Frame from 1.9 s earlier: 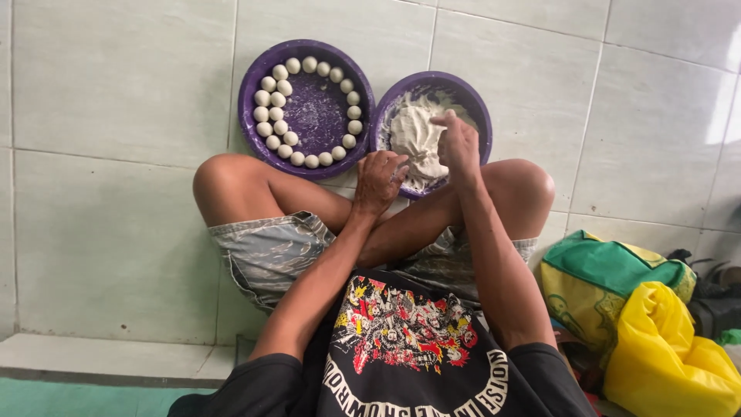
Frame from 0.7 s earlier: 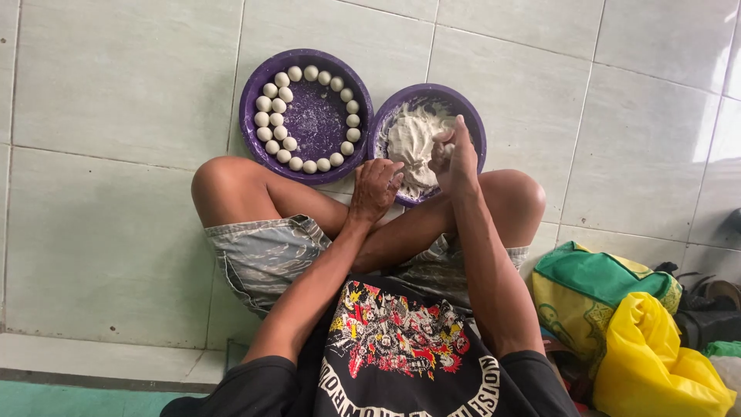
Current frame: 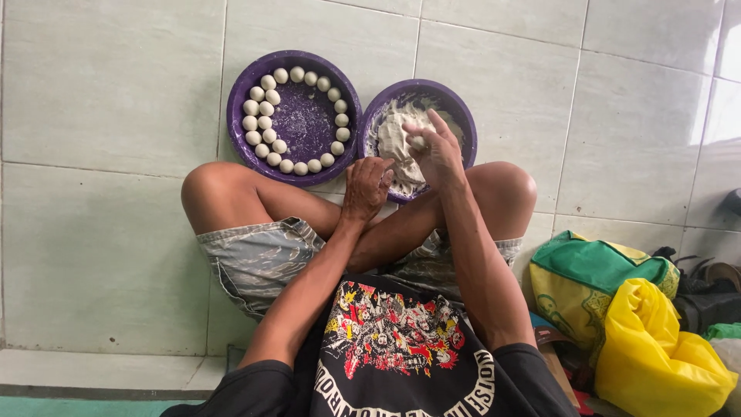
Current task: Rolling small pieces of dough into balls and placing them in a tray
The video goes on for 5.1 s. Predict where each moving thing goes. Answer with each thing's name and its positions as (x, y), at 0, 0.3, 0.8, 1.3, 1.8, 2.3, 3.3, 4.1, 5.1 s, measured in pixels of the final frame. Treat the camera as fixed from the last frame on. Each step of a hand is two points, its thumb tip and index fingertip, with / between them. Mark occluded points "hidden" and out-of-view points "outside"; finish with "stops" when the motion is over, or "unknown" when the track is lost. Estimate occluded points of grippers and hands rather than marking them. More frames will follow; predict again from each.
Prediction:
first small white dough ball: (417, 142) (425, 148) (418, 151) (419, 151) (404, 153) hidden hidden hidden hidden
left hand: (392, 172)/(394, 160) (391, 172)/(394, 161) (390, 172)/(392, 161) (387, 171)/(389, 154) (386, 167)/(383, 144) (425, 134)/(415, 113) (477, 177)/(468, 134) (431, 148)/(432, 119) (416, 148)/(423, 118)
right hand: (417, 132)/(431, 112) (437, 117)/(419, 122) (427, 121)/(409, 133) (423, 120)/(410, 148) (400, 141)/(403, 124) (396, 160)/(393, 138) (409, 162)/(403, 140) (405, 142)/(393, 123) (424, 139)/(404, 123)

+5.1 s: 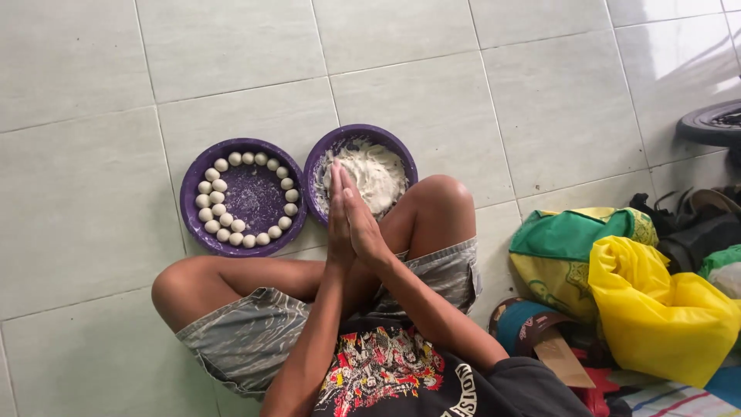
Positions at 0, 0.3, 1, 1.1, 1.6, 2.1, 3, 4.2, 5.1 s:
left hand: (342, 195)/(339, 168) (308, 191)/(325, 144) (328, 232)/(339, 177) (301, 205)/(300, 158) (315, 229)/(316, 172) (275, 181)/(273, 134) (293, 219)/(293, 162) (280, 211)/(277, 166) (308, 234)/(308, 175)
right hand: (335, 190)/(316, 181) (331, 188)/(312, 179) (350, 190)/(341, 168) (331, 201)/(322, 181) (309, 227)/(300, 188) (323, 206)/(316, 174) (339, 181)/(323, 150) (326, 195)/(310, 164) (331, 203)/(319, 172)

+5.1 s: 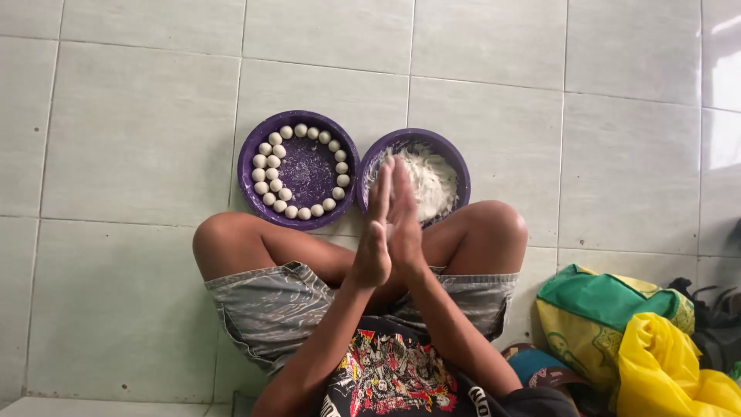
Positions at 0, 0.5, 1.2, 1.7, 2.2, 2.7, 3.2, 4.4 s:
left hand: (371, 226)/(382, 169) (372, 212)/(376, 163) (377, 214)/(382, 166) (376, 210)/(387, 156) (368, 221)/(373, 168) (358, 216)/(371, 168) (350, 217)/(365, 161) (355, 224)/(367, 165)
right hand: (394, 202)/(387, 168) (402, 203)/(387, 174) (405, 200)/(394, 171) (392, 200)/(382, 174) (400, 205)/(385, 168) (427, 190)/(404, 149) (405, 195)/(383, 162) (398, 213)/(381, 180)

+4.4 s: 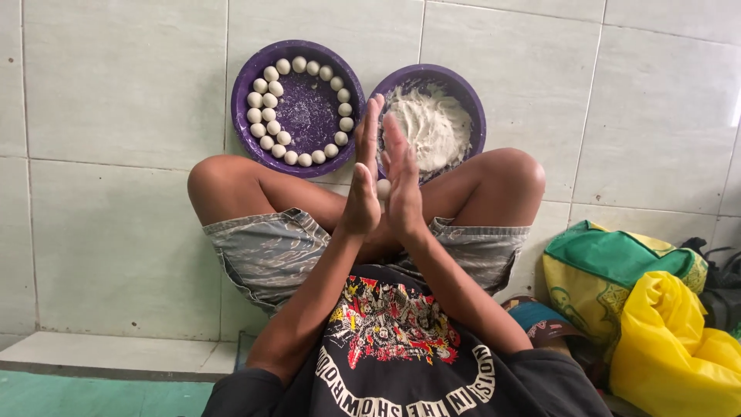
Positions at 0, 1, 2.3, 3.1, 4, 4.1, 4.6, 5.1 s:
first small white dough ball: (383, 189) hidden (293, 143) stops
left hand: (359, 169)/(375, 104) (359, 178)/(364, 114) (275, 107)/(278, 114) (406, 192)/(396, 140) (413, 197)/(395, 140) stops
right hand: (407, 160)/(389, 123) (395, 147)/(384, 109) (300, 148)/(296, 139) (410, 164)/(414, 122) (403, 146)/(421, 140) (405, 155)/(413, 149) (401, 154)/(421, 142) (404, 151)/(420, 133)

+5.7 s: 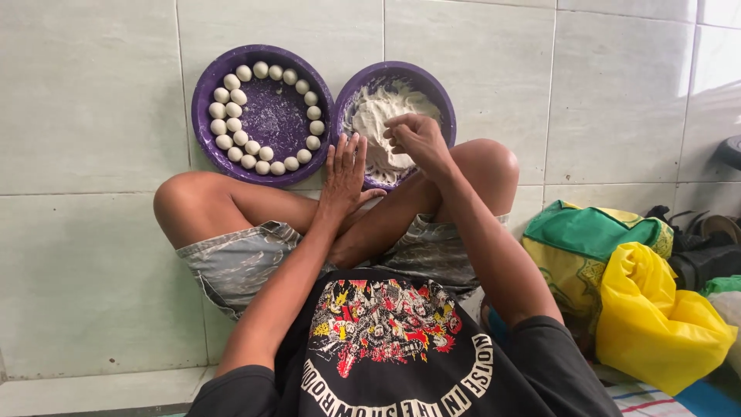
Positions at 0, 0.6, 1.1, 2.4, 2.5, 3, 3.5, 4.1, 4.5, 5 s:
second small white dough ball: (396, 137) (394, 131) (386, 136) (353, 154) (351, 155) (353, 148) hidden hidden hidden hidden
left hand: (390, 192)/(364, 138) (374, 168)/(361, 137) (394, 151)/(387, 130) (346, 138)/(360, 139) (343, 135)/(366, 143) (340, 130)/(362, 128) (344, 140)/(337, 111) (382, 179)/(370, 126) (378, 182)/(368, 126) (369, 190)/(367, 115)
right hand: (394, 128)/(388, 123) (397, 103)/(389, 101) (407, 106)/(380, 98) (362, 153)/(363, 147) (359, 152)/(357, 142) (388, 137)/(384, 113) (363, 145)/(350, 127) (389, 133)/(370, 108) (390, 132)/(375, 100) (387, 149)/(371, 103)

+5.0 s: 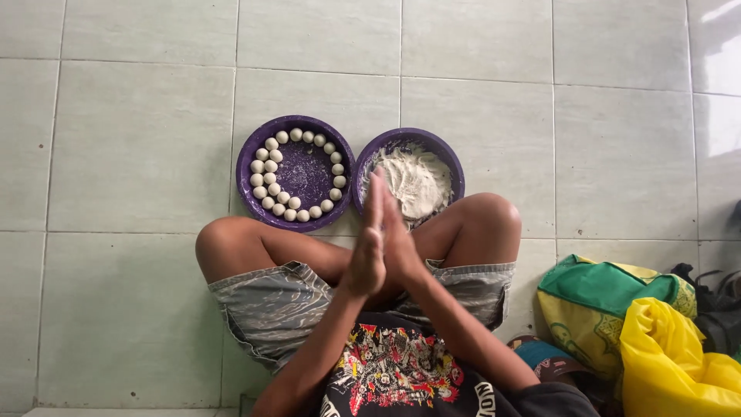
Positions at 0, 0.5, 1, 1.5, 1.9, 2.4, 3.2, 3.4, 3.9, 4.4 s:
left hand: (372, 231)/(374, 171) (361, 214)/(360, 156) (371, 223)/(375, 170) (369, 209)/(372, 169) (369, 230)/(380, 164) (363, 212)/(365, 149) (365, 228)/(368, 160) (379, 225)/(378, 173) (386, 227)/(386, 179) (391, 227)/(391, 182)
right hand: (388, 198)/(378, 163) (384, 220)/(375, 186) (399, 220)/(389, 173) (412, 201)/(404, 162) (399, 203)/(392, 168) (421, 187)/(417, 153) (397, 214)/(393, 177) (410, 212)/(405, 164) (424, 205)/(416, 164) (403, 216)/(396, 182)

